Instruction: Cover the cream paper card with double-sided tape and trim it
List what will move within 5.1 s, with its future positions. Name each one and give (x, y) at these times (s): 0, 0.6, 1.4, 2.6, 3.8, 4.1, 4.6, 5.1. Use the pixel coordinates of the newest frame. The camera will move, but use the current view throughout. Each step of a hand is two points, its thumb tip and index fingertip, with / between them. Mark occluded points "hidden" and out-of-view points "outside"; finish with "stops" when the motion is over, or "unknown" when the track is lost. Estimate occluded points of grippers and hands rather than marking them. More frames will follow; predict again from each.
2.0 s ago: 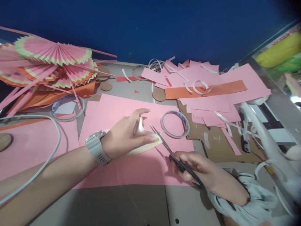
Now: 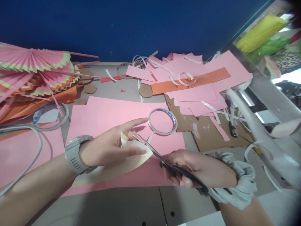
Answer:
black-handled scissors: (166, 163) (168, 162) (167, 162) (168, 162) (170, 169) (169, 169) (166, 167) (165, 167)
left hand: (146, 151)/(150, 119) (144, 150)/(148, 120) (146, 153)/(148, 124) (150, 149)/(149, 136) (147, 148)/(148, 137) (146, 154)/(148, 132) (148, 153)/(149, 131) (147, 155)/(151, 134)
right hand: (176, 187)/(174, 183) (175, 190)/(174, 183) (178, 186)/(171, 179) (175, 187)/(173, 181) (178, 200)/(178, 187) (180, 205)/(173, 188) (174, 199)/(169, 183) (173, 191)/(170, 181)

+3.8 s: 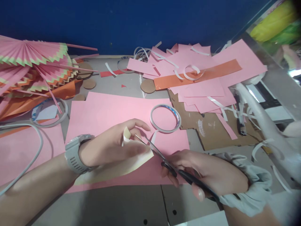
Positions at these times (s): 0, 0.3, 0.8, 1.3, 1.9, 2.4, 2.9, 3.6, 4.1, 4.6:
black-handled scissors: (173, 168) (172, 168) (169, 166) (168, 165) (166, 162) (170, 159) (185, 130) (201, 99) (203, 99) (203, 99)
cream paper card: (120, 164) (120, 164) (121, 165) (121, 166) (120, 165) (121, 164) (121, 170) (88, 179) (100, 173) (89, 157)
double-sided tape roll: (165, 119) (165, 119) (165, 119) (165, 119) (165, 119) (165, 119) (165, 119) (165, 119) (169, 117) (185, 105)
left hand: (149, 147)/(151, 135) (148, 153)/(150, 130) (150, 152)/(151, 129) (149, 154)/(153, 132) (150, 152)/(152, 132) (149, 154)/(153, 134) (149, 158)/(152, 131) (125, 148)/(128, 130) (139, 131)/(139, 105) (143, 157)/(146, 126)
right hand: (182, 203)/(181, 187) (185, 209)/(176, 188) (178, 201)/(171, 182) (176, 191)/(173, 180) (186, 179)/(174, 181) (175, 176)/(169, 178) unknown

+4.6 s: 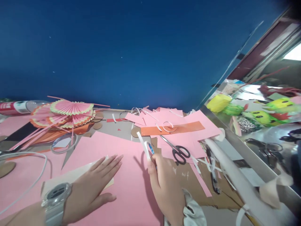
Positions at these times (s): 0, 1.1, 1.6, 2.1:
cream paper card: (78, 177) (115, 183) stops
double-sided tape roll: (150, 152) (133, 157) (131, 168) (127, 151)
left hand: (117, 195)/(124, 164) (127, 168)/(132, 167) (122, 163)/(124, 178) (118, 145)/(119, 152)
right hand: (152, 160)/(150, 164) (125, 177)/(129, 176) (129, 184)/(131, 192) (141, 173)/(138, 158)

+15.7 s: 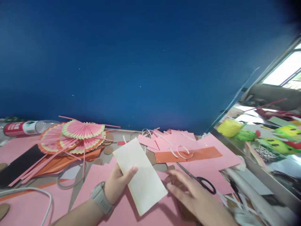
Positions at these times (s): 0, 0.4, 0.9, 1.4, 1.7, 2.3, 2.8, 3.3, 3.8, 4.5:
cream paper card: (140, 176) (117, 153) (137, 172) (134, 172) (141, 160) (143, 178) (141, 189) (143, 205) (145, 207) (147, 225)
double-sided tape roll: hidden (136, 174) hidden hidden hidden (133, 154) stops
left hand: (138, 165)/(139, 161) (108, 150)/(113, 147) (130, 158)/(133, 157) (118, 152)/(131, 154) (146, 185)/(150, 182) (140, 173)/(146, 182) (142, 173)/(143, 180) (141, 172)/(136, 181) (134, 164)/(137, 182) (146, 182)/(135, 193)
right hand: (170, 183)/(168, 178) (137, 178)/(142, 192) (150, 166)/(156, 176) (152, 178)/(154, 195) (157, 174)/(155, 187) (152, 178)/(147, 187) (149, 183)/(144, 193) (145, 188)/(147, 201) (147, 191)/(155, 206) (144, 188)/(149, 196)

